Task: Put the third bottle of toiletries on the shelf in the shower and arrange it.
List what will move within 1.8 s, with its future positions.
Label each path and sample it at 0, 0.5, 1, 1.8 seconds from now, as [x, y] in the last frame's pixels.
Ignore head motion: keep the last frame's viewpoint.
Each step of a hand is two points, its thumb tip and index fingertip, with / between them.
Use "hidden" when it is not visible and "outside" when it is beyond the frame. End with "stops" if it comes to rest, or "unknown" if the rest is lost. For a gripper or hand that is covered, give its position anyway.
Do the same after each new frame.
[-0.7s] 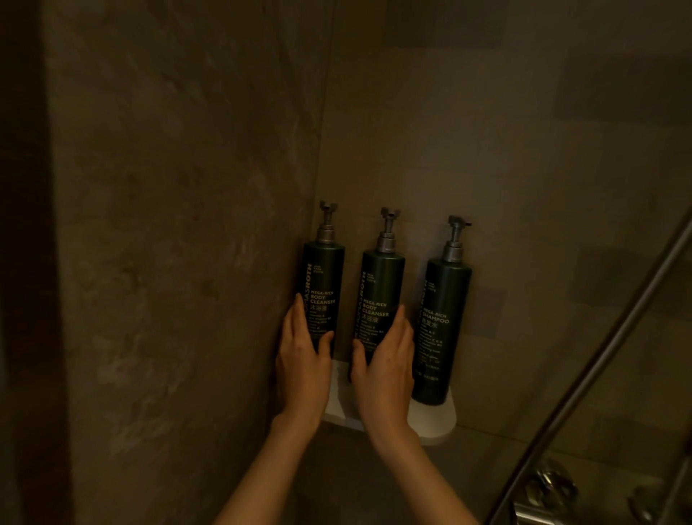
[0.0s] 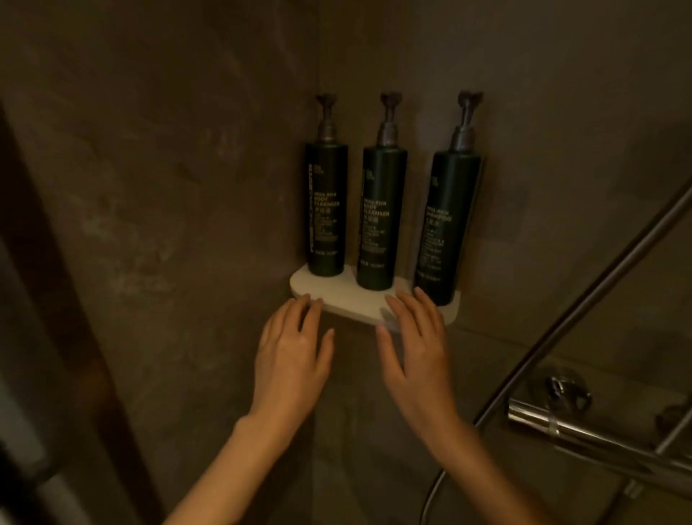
left hand: [328, 333]/[317, 298] [419, 466]/[381, 420] [444, 451]/[387, 392] [467, 429]/[406, 364]
right hand: [380, 325]/[386, 295] [498, 445]/[483, 388] [571, 408]/[535, 355] [572, 400]/[542, 336]

